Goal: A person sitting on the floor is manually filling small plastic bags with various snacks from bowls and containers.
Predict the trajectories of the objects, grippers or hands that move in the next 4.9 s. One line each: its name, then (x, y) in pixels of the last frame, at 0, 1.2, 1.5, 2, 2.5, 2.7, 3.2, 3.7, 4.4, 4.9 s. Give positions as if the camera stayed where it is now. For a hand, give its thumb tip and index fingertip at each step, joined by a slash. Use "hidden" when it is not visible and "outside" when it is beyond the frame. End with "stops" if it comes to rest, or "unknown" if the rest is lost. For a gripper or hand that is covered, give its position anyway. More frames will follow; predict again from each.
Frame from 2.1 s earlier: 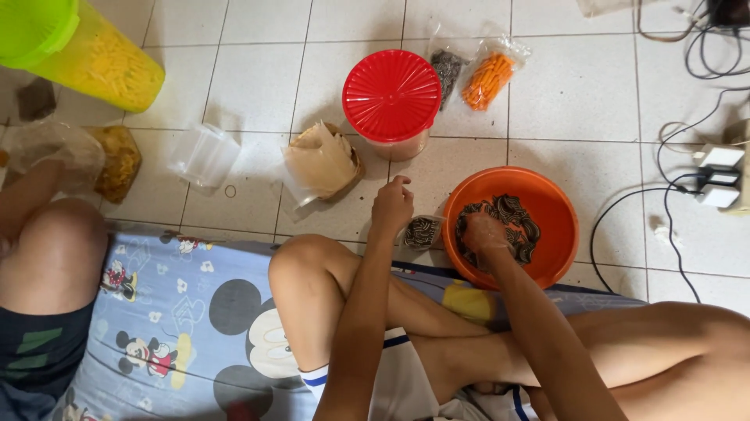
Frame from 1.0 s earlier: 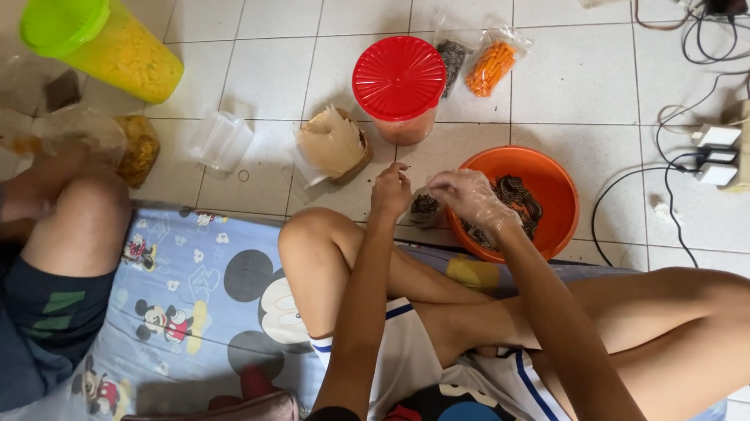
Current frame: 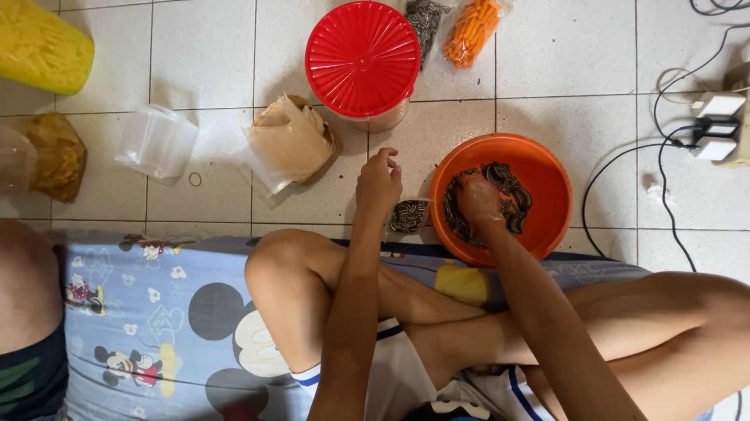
left hand: (397, 169)/(395, 155) (382, 188)/(382, 175) (389, 182)/(389, 173) (407, 211)/(402, 202) (402, 205)/(400, 201) (400, 204)/(399, 201) (400, 206)/(398, 201) (400, 203)/(400, 199) (405, 203)/(402, 198) (394, 216)/(388, 198)
right hand: (459, 190)/(463, 189) (415, 225)/(417, 219) (444, 163)/(443, 165) (460, 190)/(459, 186) (462, 192)/(460, 192) (459, 195)/(457, 190) (406, 226)/(411, 224) (462, 195)/(461, 193) (456, 167)/(457, 167) (423, 218)/(421, 218)

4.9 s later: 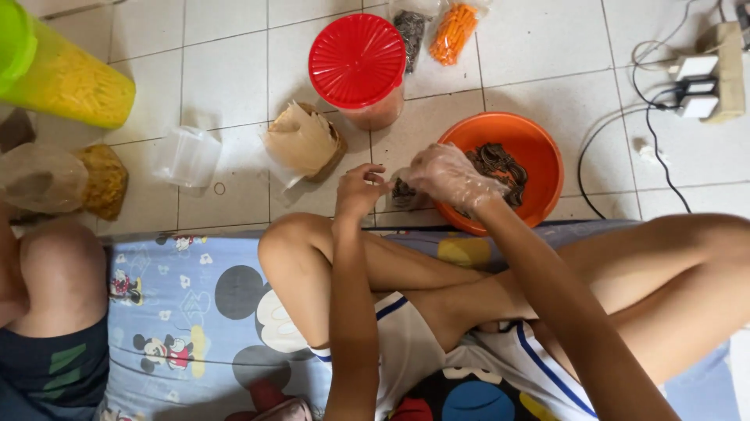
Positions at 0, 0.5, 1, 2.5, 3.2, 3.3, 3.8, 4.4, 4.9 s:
left hand: (390, 187)/(384, 173) (395, 169)/(386, 166) (391, 145)/(387, 146) (388, 159)/(385, 162) (401, 128)/(397, 136) (401, 132)/(397, 141) (397, 153)/(394, 157) (392, 179)/(392, 172) (385, 163)/(390, 159)
right hand: (415, 184)/(414, 185) (466, 184)/(465, 185) (457, 198)/(457, 196) (456, 177)/(455, 178) (449, 162)/(456, 168) (450, 163)/(456, 169) (460, 175)/(461, 179) (408, 184)/(404, 180) (450, 160)/(459, 154)

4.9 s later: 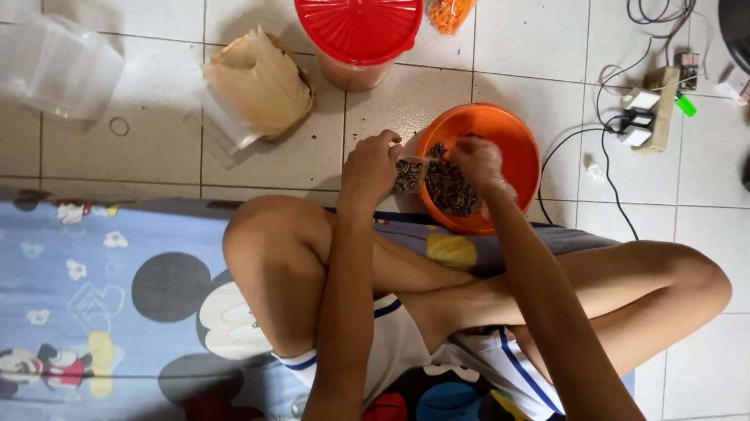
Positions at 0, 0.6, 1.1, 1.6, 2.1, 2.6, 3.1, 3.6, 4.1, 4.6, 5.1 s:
small clear plastic bag of sunflower seeds: (408, 174) (399, 177) (406, 178) (407, 189) (407, 189) (422, 176) (415, 164) (423, 157) hidden hidden hidden
left hand: (398, 149)/(399, 144) (400, 126)/(401, 120) (405, 135)/(401, 129) (405, 146)/(400, 138) (390, 130)/(392, 122) (419, 195)/(415, 157) (397, 181)/(406, 157) (406, 172)/(418, 164) (411, 175)/(417, 179) (412, 167)/(414, 178) (404, 171)/(409, 169)
right hand: (444, 151)/(450, 145) (433, 161)/(444, 157) (432, 173)/(435, 163) (456, 162)/(457, 146) (415, 182)/(414, 171) (438, 190)/(424, 164) (438, 158)/(435, 171) (421, 166)/(417, 167) (431, 183)/(423, 183) (440, 183)/(433, 189) (442, 162)/(440, 171)

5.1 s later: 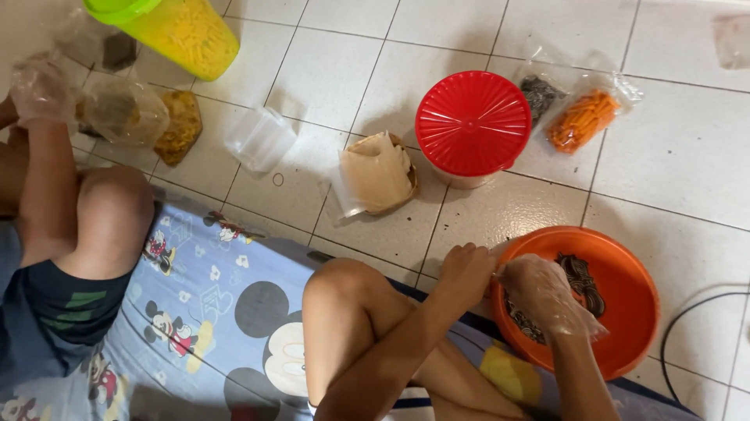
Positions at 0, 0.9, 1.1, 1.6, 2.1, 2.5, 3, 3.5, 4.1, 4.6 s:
small clear plastic bag of sunflower seeds: hidden hidden hidden (485, 301) (483, 297) (473, 285) (476, 280) (485, 273) stops
left hand: (477, 275)/(481, 275) (482, 269)/(482, 276) (480, 273)/(482, 279) (471, 279)/(475, 282) (470, 279)/(476, 279) (449, 272)/(462, 268) (457, 269)/(469, 260) (472, 244)/(471, 250) (472, 257)/(470, 255) (463, 254)/(476, 251)
right hand: (506, 283)/(506, 290) (496, 271)/(491, 276) (498, 284)/(486, 283) (504, 295)/(491, 296) (496, 295)/(496, 290) (491, 287)/(493, 282) (495, 283)/(487, 281) (510, 265)/(500, 262) (495, 269)/(497, 262) (499, 275)/(495, 275)

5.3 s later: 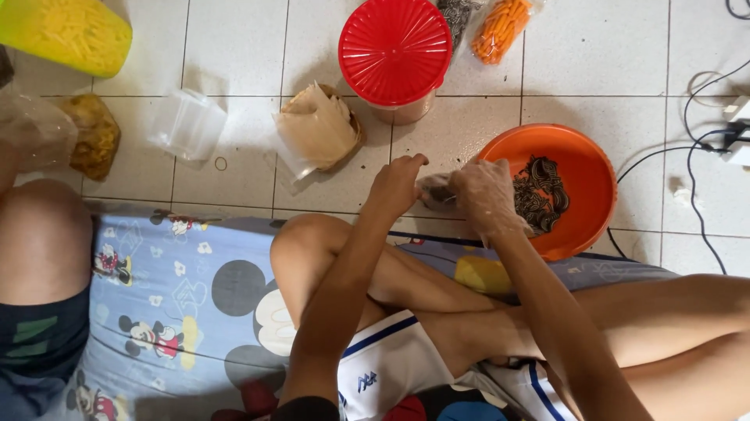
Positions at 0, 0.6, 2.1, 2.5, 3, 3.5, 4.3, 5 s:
left hand: (418, 195)/(424, 164) (417, 197)/(421, 168) (420, 177)/(424, 171) (423, 176)/(421, 174) (429, 176)/(428, 177) (431, 176)/(433, 179) (439, 181)/(441, 181) (433, 169)/(433, 175)
right hand: (463, 194)/(458, 199) (465, 191)/(459, 200) (459, 180)/(451, 181) (450, 180)/(444, 182) (456, 185)/(448, 184) (454, 189)/(450, 187) (455, 189)/(448, 186) (456, 177)/(450, 176)

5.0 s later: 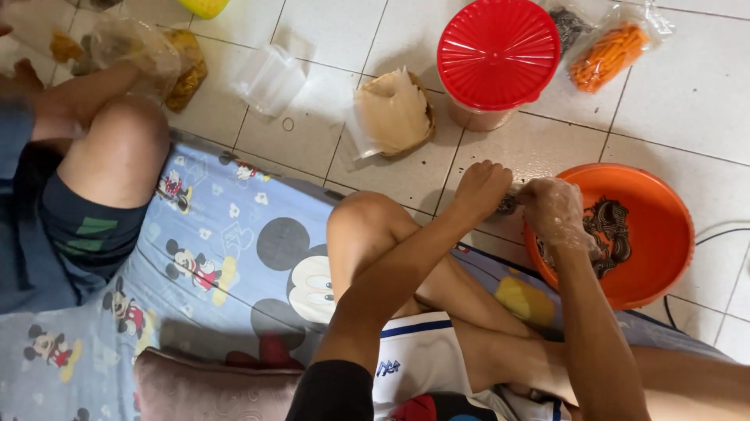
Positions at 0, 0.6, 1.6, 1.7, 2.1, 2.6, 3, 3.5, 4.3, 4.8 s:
small clear plastic bag of sunflower seeds: (507, 202) (508, 198) (642, 96) (636, 94) stops
orange plastic bowl of sunflower seeds: (608, 236) (608, 236) (608, 236) (608, 236) (608, 236) (624, 241) (625, 248) (622, 244) (672, 185) (659, 194)
left hand: (500, 182)/(499, 187) (494, 184)/(495, 175) (516, 147)/(487, 170) (488, 149)/(508, 133) (502, 155)/(507, 110) (505, 171)/(507, 123) (425, 221)/(396, 202) (550, 375)/(555, 348) (461, 149)/(456, 114) (538, 123)/(526, 112)
right hand: (521, 196)/(515, 193) (526, 192)/(530, 185) (714, 51)/(718, 52) (703, 60)/outside (576, 156)/(605, 134) (565, 301)/(588, 304) (570, 302)/(585, 284) (551, 299)/(568, 285) (620, 234)/(620, 230) (595, 226)/(594, 232)

